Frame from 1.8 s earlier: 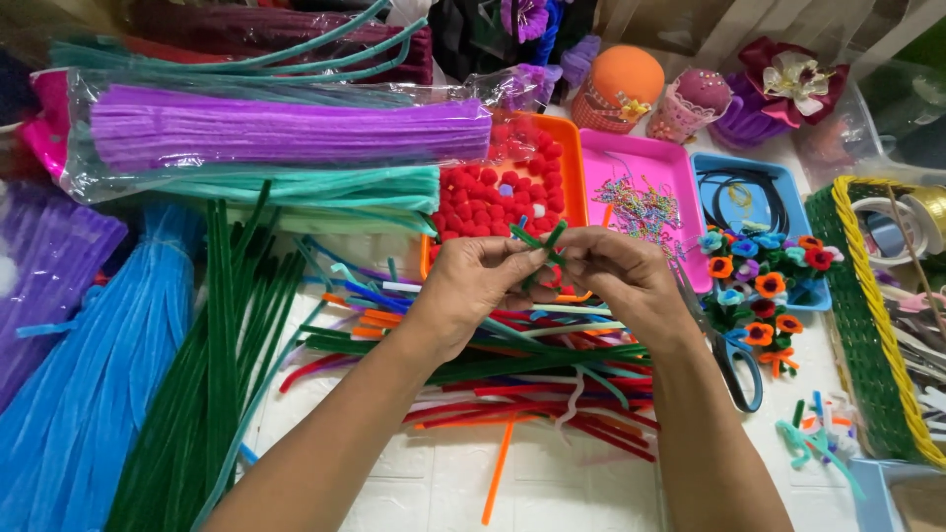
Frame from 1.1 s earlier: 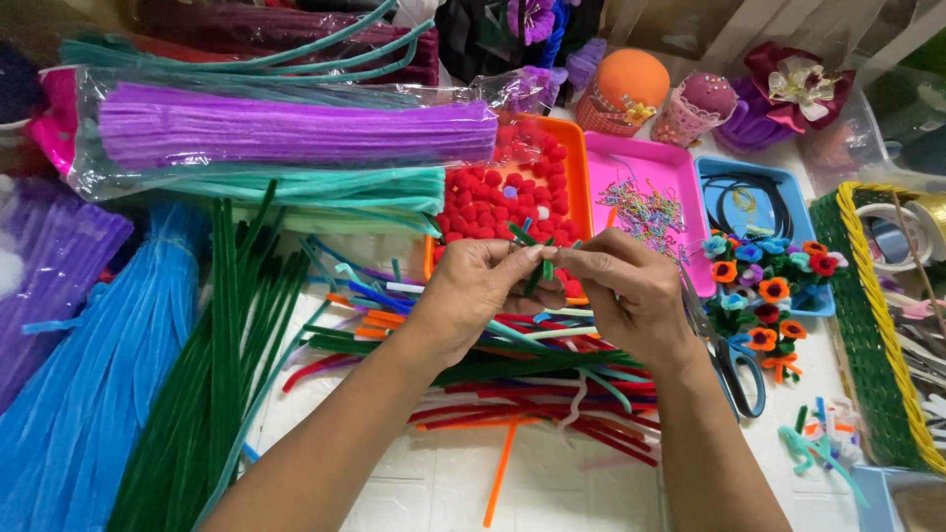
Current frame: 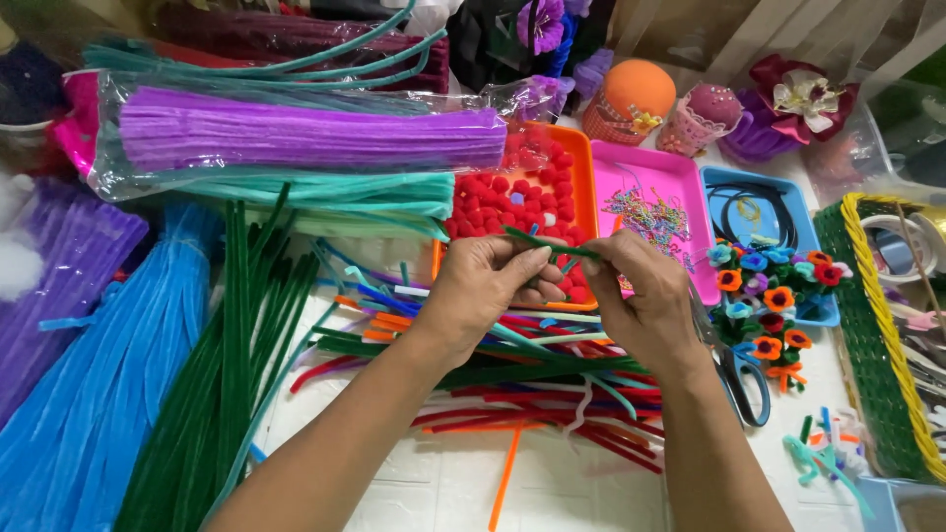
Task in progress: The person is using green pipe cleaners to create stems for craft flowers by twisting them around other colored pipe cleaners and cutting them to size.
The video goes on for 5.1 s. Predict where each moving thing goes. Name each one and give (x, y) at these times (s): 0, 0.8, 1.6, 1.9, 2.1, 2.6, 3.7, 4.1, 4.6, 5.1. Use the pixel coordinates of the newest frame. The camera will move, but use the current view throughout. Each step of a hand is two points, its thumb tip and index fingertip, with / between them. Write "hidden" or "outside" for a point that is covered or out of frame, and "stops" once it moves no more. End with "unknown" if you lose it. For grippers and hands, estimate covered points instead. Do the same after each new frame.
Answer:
short bent dark green pipe cleaner: (553, 248) (553, 282) (586, 297) (586, 308) (587, 305) (557, 253) (552, 256) (583, 282) (594, 271) (585, 263)
left hand: (547, 253)/(557, 256) (544, 301)/(548, 321) (587, 282)/(603, 298) (597, 299)/(602, 310) (595, 300)/(595, 305) (563, 258)/(566, 249) (565, 265)/(563, 258) (585, 306)/(585, 296) (585, 287)/(589, 284) (571, 273)/(587, 282)
right hand: (589, 254)/(576, 259) (563, 269)/(549, 277) (617, 255)/(606, 263) (609, 264)/(595, 274) (608, 262)/(595, 274) (560, 279)/(556, 279) (588, 270)/(575, 274) (593, 283)/(584, 279) (604, 272)/(582, 266) (595, 269)/(576, 259)

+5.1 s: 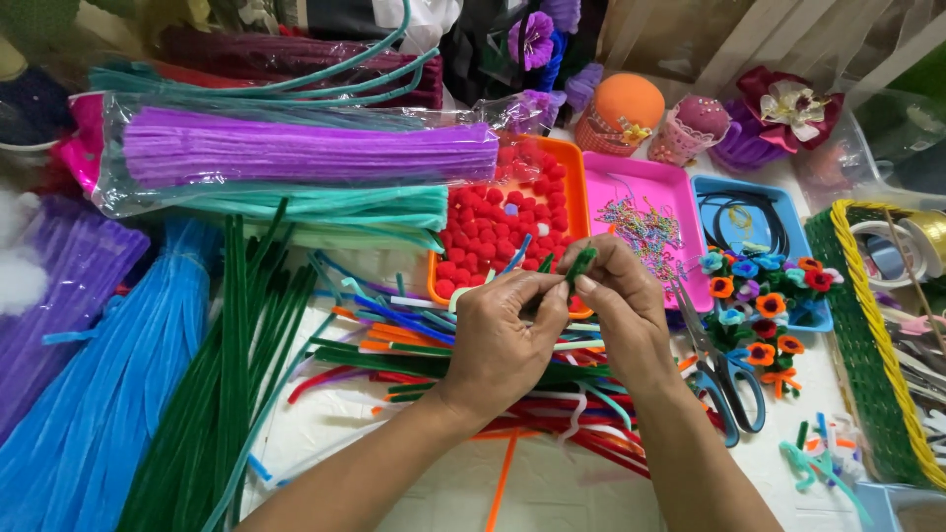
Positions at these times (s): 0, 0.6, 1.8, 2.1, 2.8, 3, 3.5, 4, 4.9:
short bent dark green pipe cleaner: (575, 272) (592, 274) (566, 286) (565, 289) (590, 278) (592, 265) (583, 288) (582, 303) (574, 279)
left hand: (560, 282)/(576, 290) (570, 285)/(580, 285) (550, 288)/(546, 233) (557, 294)/(554, 235) (571, 298)/(590, 260) (576, 295)/(608, 263) (570, 298)/(588, 268) (574, 304)/(570, 299) (566, 285)/(571, 279)
right hand: (585, 277)/(566, 268) (584, 280)/(585, 282) (581, 287)/(566, 276) (571, 293)/(573, 283) (590, 290)/(570, 288) (589, 291)/(583, 299) (590, 296)/(599, 305) (598, 292)/(597, 308) (589, 284)/(587, 300)

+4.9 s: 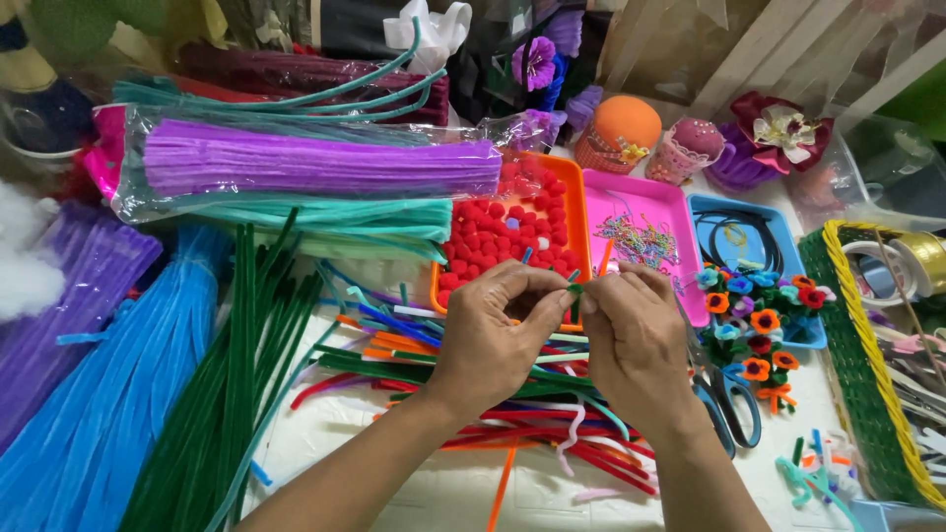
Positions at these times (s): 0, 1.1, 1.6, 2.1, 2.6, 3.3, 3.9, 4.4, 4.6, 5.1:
short bent dark green pipe cleaner: (573, 291) (569, 286) (564, 309) (556, 313) (564, 291) (564, 287) (559, 292) (555, 288) (541, 282) (535, 273)
left hand: (566, 297)/(571, 290) (554, 292)/(564, 280) (566, 296)/(578, 280) (567, 292)/(571, 285) (570, 297)/(568, 282) (569, 295)/(573, 276) (569, 294)/(571, 284) (565, 294)/(566, 282) (544, 266)/(541, 259) (534, 252)/(529, 246)
right hand: (588, 296)/(585, 312) (572, 299)/(555, 313) (578, 310)/(547, 306) (570, 308)/(552, 333) (568, 301)/(545, 324) (570, 307)/(541, 296) (579, 304)/(546, 269) (577, 303)/(552, 301) (588, 282)/(558, 280) (577, 294)/(554, 264)

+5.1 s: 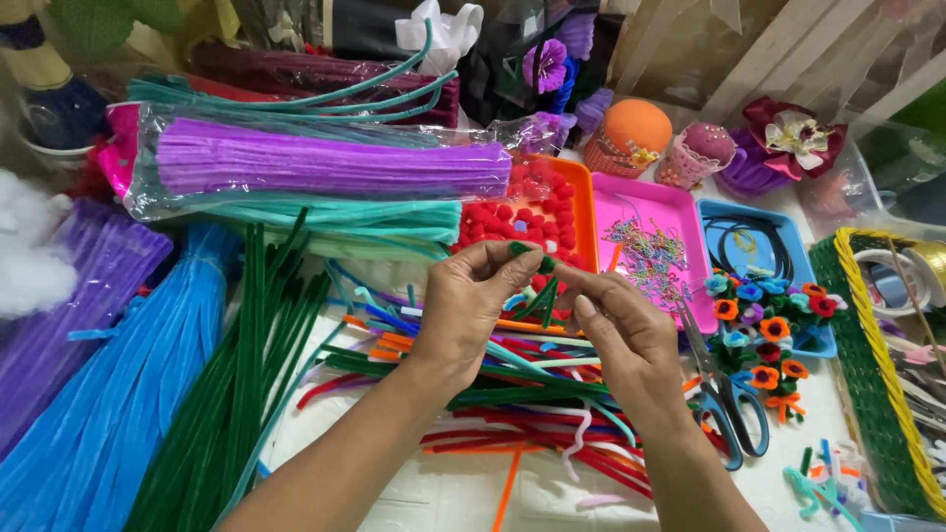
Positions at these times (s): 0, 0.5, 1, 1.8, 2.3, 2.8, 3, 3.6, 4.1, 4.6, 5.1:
short bent dark green pipe cleaner: (544, 276) (544, 275) (546, 275) (547, 278) (547, 280) (554, 282) (552, 284) (564, 296) (554, 289) (566, 292) (565, 285)
left hand: (543, 255)/(537, 249) (545, 255)/(542, 248) (543, 258)/(540, 246) (550, 266)/(547, 261) (543, 261)/(540, 258) (562, 276)/(560, 269) (573, 285)/(570, 277) (576, 304)/(579, 298) (558, 278)/(559, 289) (577, 292)/(575, 302) (572, 296)/(569, 294)
right hand: (586, 298)/(563, 267) (582, 299)/(560, 268) (578, 302)/(560, 264) (574, 305)/(561, 276) (582, 298)/(575, 265) (575, 300)/(567, 263) (584, 298)/(568, 274) (583, 316)/(574, 325) (565, 311)/(562, 304) (578, 310)/(579, 304) (580, 311)/(567, 313)

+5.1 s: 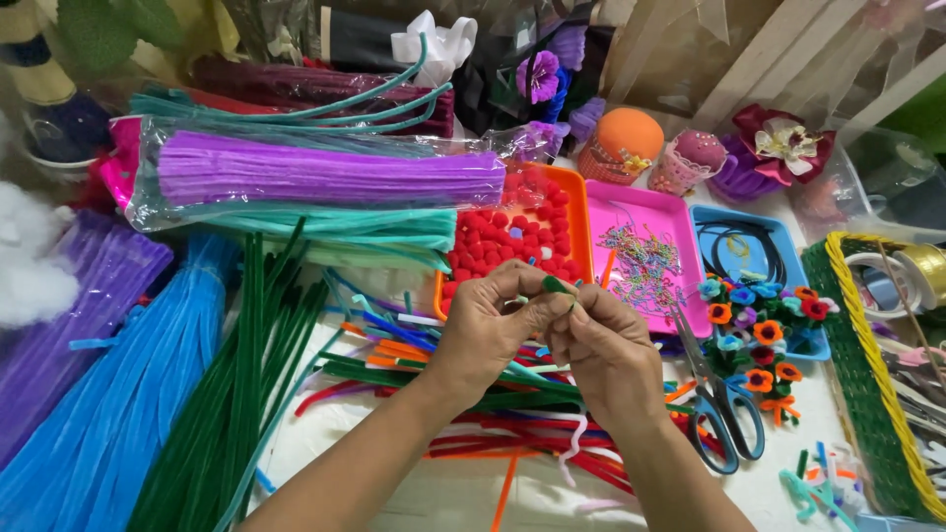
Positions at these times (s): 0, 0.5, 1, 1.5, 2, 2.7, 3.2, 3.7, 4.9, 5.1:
short bent dark green pipe cleaner: (559, 290) (568, 328) (566, 346) (575, 338) (582, 329) (588, 325) (575, 319) (574, 322) (560, 292) (562, 292)
left hand: (565, 301)/(563, 299) (578, 344)/(548, 355) (563, 361)/(559, 356) (569, 344)/(570, 342) (571, 331)/(561, 334) (576, 321)/(575, 323) (567, 325)/(569, 332) (562, 331)/(568, 328) (564, 303)/(573, 289) (562, 300)/(570, 284)
right hand: (575, 315)/(561, 317) (574, 340)/(575, 319) (577, 348)/(590, 361) (585, 335)/(589, 350) (594, 318)/(582, 339) (604, 316)/(588, 325) (594, 304)/(580, 329) (596, 314)/(575, 316) (591, 312)/(551, 307) (577, 313)/(541, 300)

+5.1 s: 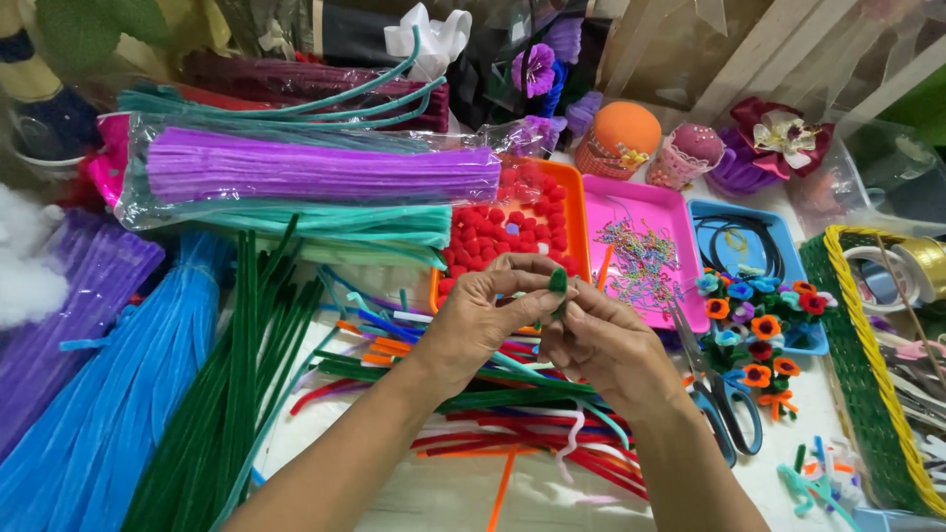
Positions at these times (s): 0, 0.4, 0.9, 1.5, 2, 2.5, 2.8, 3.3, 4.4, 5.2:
short bent dark green pipe cleaner: (557, 290) (555, 293) (537, 285) (528, 276) (532, 278) (529, 277) (535, 284) (550, 290) (551, 292) (570, 320)
left hand: (557, 298)/(565, 281) (560, 301)/(565, 287) (539, 271)/(541, 269) (531, 258)/(529, 253) (532, 264)/(532, 259) (530, 260)/(529, 257) (537, 273)/(538, 267) (559, 295)/(556, 287) (560, 280)/(559, 292) (590, 321)/(581, 331)
right hand: (573, 311)/(536, 298) (571, 307)/(558, 318) (572, 297)/(552, 293) (564, 311)/(543, 275) (562, 313)/(547, 276) (559, 318)/(546, 267) (554, 313)/(547, 268) (565, 311)/(551, 306) (557, 304)/(559, 304) (576, 345)/(575, 343)

